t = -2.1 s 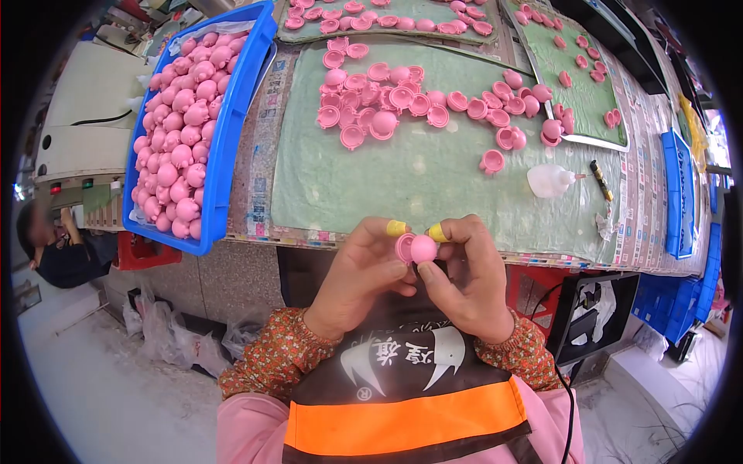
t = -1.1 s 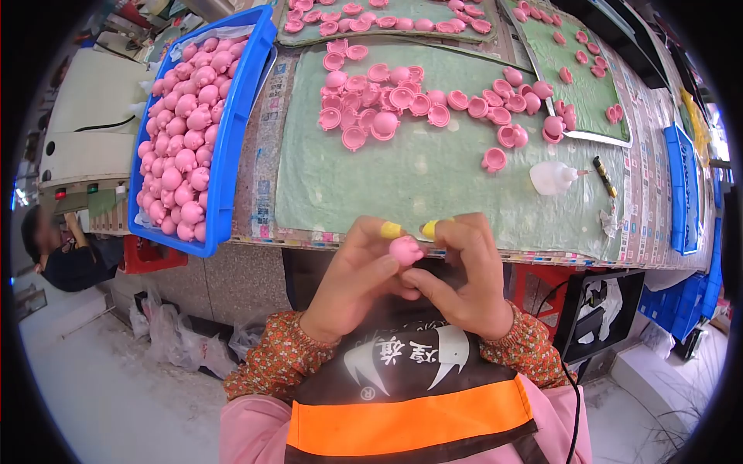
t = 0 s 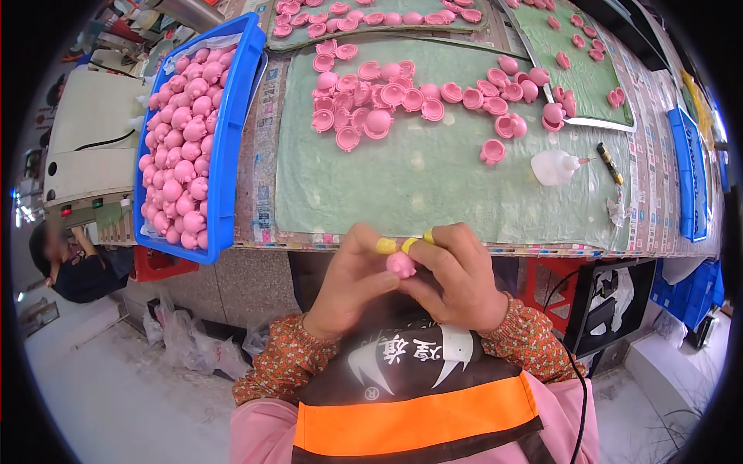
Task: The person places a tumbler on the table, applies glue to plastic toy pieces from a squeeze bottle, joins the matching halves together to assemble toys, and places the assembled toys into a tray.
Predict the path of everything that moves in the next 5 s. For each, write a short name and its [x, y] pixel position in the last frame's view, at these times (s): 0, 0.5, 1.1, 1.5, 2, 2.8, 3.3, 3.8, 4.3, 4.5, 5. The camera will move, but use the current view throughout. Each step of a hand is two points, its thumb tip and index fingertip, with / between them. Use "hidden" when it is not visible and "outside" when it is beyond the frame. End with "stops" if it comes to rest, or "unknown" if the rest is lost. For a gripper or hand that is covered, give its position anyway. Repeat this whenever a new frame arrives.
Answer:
pink plastic toy half-shell: [399, 266] [402, 272] [404, 273] [402, 267] [398, 260] [401, 259] [412, 243] [429, 241] [414, 254] stops
pink plastic toy half-shell: [402, 266] [404, 272] [405, 273] [403, 267] [400, 261] [404, 259] [414, 243] [429, 241] [414, 254] stops
left hand: [399, 276]/[386, 247] [401, 284]/[388, 260] [401, 284]/[389, 262] [399, 278]/[389, 255] [390, 267]/[389, 246] [392, 267]/[395, 245] [403, 282]/[390, 235] [332, 251]/[382, 234] [325, 241]/[356, 264] [355, 247]/[366, 263] [391, 246]/[403, 228]
right hand: [409, 276]/[414, 248] [411, 284]/[412, 265] [413, 288]/[414, 268] [411, 283]/[413, 261] [406, 277]/[409, 249] [407, 277]/[411, 250] [412, 264]/[419, 240] [429, 264]/[432, 239] [413, 275]/[424, 245] [416, 272]/[428, 242] [413, 273]/[424, 238]

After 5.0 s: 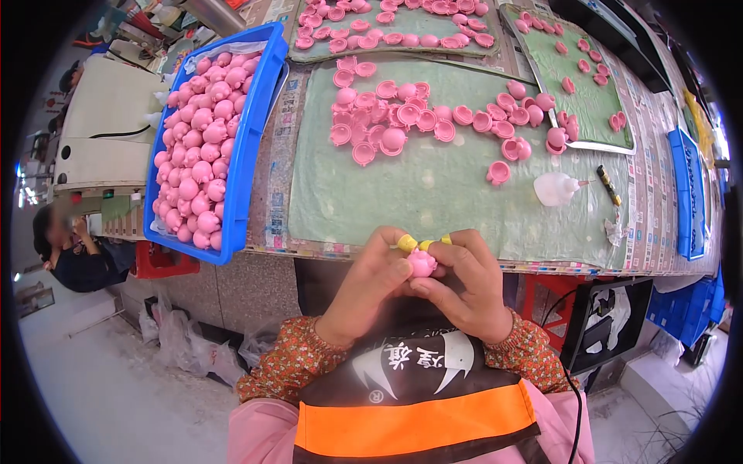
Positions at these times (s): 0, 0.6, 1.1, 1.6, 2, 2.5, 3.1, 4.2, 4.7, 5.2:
pink plastic toy half-shell: [420, 263] [416, 262] [385, 250] [145, 193] hidden hidden hidden hidden hidden hidden
pink plastic toy half-shell: [423, 263] [417, 262] [385, 250] [145, 193] hidden hidden hidden hidden hidden hidden
translucent glue squeeze bottle: [556, 189] [556, 189] [556, 189] [556, 189] [556, 189] [556, 189] [596, 205] [578, 196] [580, 201] [579, 207]
left hand: [403, 256]/[413, 241] [402, 267]/[412, 240] [376, 250]/[383, 233] [154, 195]/[133, 183] [168, 169]/[160, 154] [243, 186]/[245, 161] [317, 210]/[322, 197] [433, 141]/[437, 128] [413, 111]/[417, 99] [448, 132]/[450, 116]
right hand: [420, 284]/[433, 250] [426, 277]/[432, 248] [459, 265]/[456, 257] [565, 221]/[555, 202] [608, 233]/[592, 212] [581, 179]/[605, 178] [588, 202]/[619, 194] [574, 196]/[587, 179] [578, 199]/[586, 182] [574, 210]/[586, 184]

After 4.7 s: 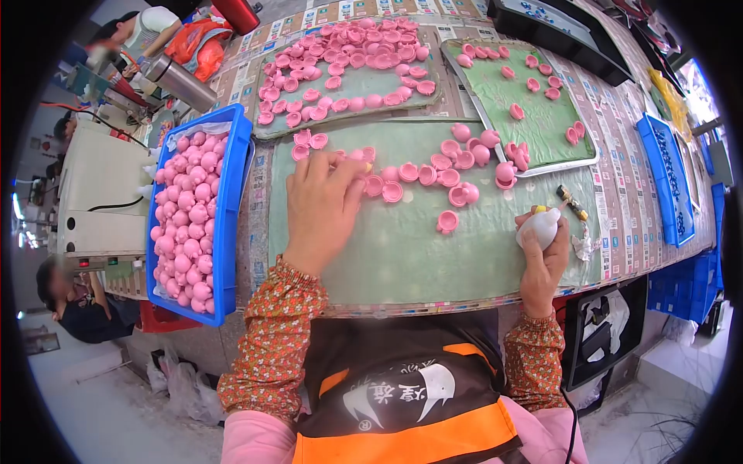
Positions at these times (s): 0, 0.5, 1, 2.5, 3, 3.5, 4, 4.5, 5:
translucent glue squeeze bottle: [537, 229] [537, 235] [448, 283] [415, 345] [413, 346] [414, 343] [431, 328] [426, 333] [423, 340]
pink plastic toy half-shell: hidden hidden [401, 284] [352, 303] [358, 307] [357, 311] [346, 315] [334, 312] [336, 311]
left hand: [356, 181]/[359, 169] [390, 194]/[389, 180] [400, 285]/[397, 268] [339, 314]/[355, 280] [346, 317]/[362, 287] [346, 321]/[368, 300] [331, 319]/[355, 304] [327, 321]/[337, 293] [324, 318]/[340, 290]
right hand: [529, 230]/[538, 210] [527, 241]/[538, 212] [419, 302]/[436, 263] [398, 356]/[404, 336] [397, 354]/[408, 341] [398, 353]/[410, 336] [412, 343]/[426, 306] [408, 349]/[420, 311] [408, 355]/[415, 321]

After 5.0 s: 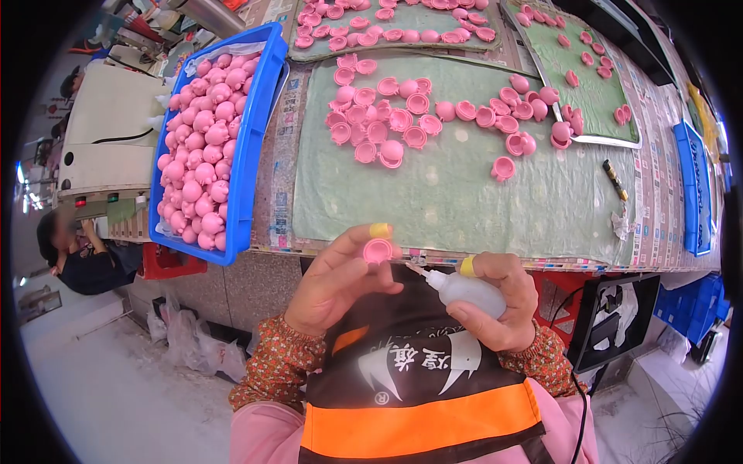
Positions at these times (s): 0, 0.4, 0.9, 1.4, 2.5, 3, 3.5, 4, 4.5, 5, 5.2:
translucent glue squeeze bottle: [470, 295] [463, 296] [457, 297] [463, 297] [595, 185] stops
pink plastic toy half-shell: [377, 252] [389, 255] [395, 259] [392, 255] [402, 247] [405, 246] [402, 244] [418, 246] [420, 258] [423, 262] [412, 257]
pink plastic toy half-shell: [503, 169] [503, 169] [503, 169] [503, 169] [503, 169] [498, 169] [512, 199] [464, 237] [428, 258] [427, 261] [415, 257]
left hand: [364, 259]/[383, 228] [368, 253]/[399, 238] [374, 256]/[402, 244] [372, 253]/[398, 239] [384, 255]/[407, 223] [388, 252]/[414, 224] [388, 255]/[407, 223] [410, 263]/[415, 226] [417, 278]/[412, 241] [419, 285]/[417, 251] [412, 272]/[409, 238]
right hand: [455, 310]/[471, 270] [446, 311]/[464, 280] [436, 312]/[455, 282] [446, 313]/[464, 283] [586, 185]/[609, 165] [502, 179]/[507, 157] [519, 214]/[531, 195] [469, 255]/[477, 228] [429, 280]/[443, 252] [429, 279]/[440, 259] [420, 276]/[429, 254]

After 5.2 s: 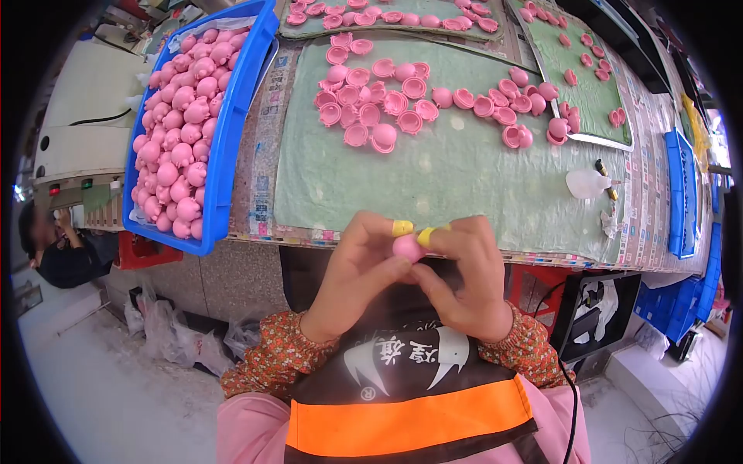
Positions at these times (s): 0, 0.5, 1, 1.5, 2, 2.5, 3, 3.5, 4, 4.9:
pink plastic toy half-shell: [406, 248] [406, 262] [403, 264] [402, 273] [404, 274] [304, 234] [133, 218] hidden hidden hidden
pink plastic toy half-shell: [409, 248] [408, 262] [405, 264] [404, 274] [405, 274] [305, 233] [135, 216] hidden hidden hidden
left hand: [405, 264]/[403, 228] [403, 274]/[397, 248] [403, 274]/[395, 244] [404, 285]/[384, 259] [405, 286]/[388, 263] [310, 247]/[292, 213] [139, 223]/[127, 220] [163, 234]/[151, 227] [443, 281]/[453, 267] [470, 281]/[470, 275]
right hand: [414, 268]/[426, 247] [414, 277]/[422, 250] [410, 273]/[421, 249] [414, 286]/[414, 263] [415, 286]/[417, 265] [406, 270]/[401, 235] [448, 254]/[447, 232] [487, 236]/[499, 237] [490, 261]/[525, 268] [500, 264]/[509, 263]

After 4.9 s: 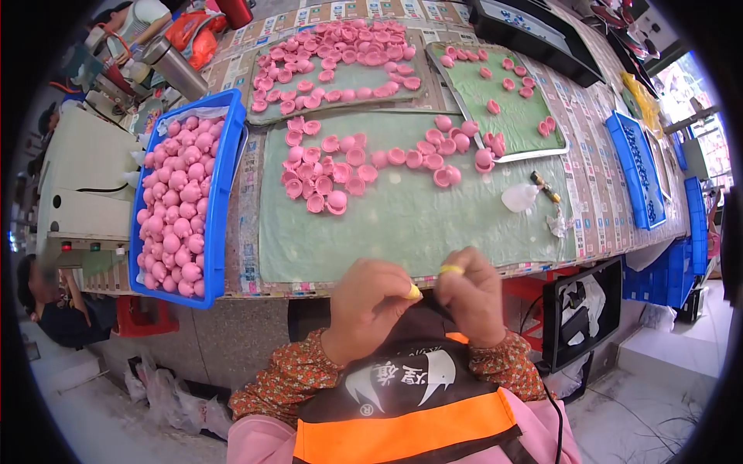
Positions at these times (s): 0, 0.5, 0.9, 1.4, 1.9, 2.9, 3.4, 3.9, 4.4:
translucent glue squeeze bottle: [519, 197] [519, 196] [517, 199] [502, 216] [480, 227] [436, 251] [430, 290] stops
pink plastic toy half-shell: [380, 159] [380, 159] [380, 159] [382, 171] [385, 187] [386, 255] [371, 254] [375, 259] [376, 263]
left hand: [415, 299]/[408, 292] [329, 190]/[328, 182] [354, 175]/[353, 167] [382, 171]/[379, 153] [390, 197]/[387, 171] [377, 257]/[392, 240] [357, 252]/[377, 235] [364, 261]/[379, 241] [365, 262]/[380, 247]
right hand: [440, 281]/[449, 279] [516, 204]/[539, 186] [511, 201]/[520, 189] [494, 215]/[507, 197] [472, 229]/[479, 207] [422, 262]/[436, 228] [415, 305]/[431, 268] [411, 306]/[430, 282] [412, 303]/[432, 280]

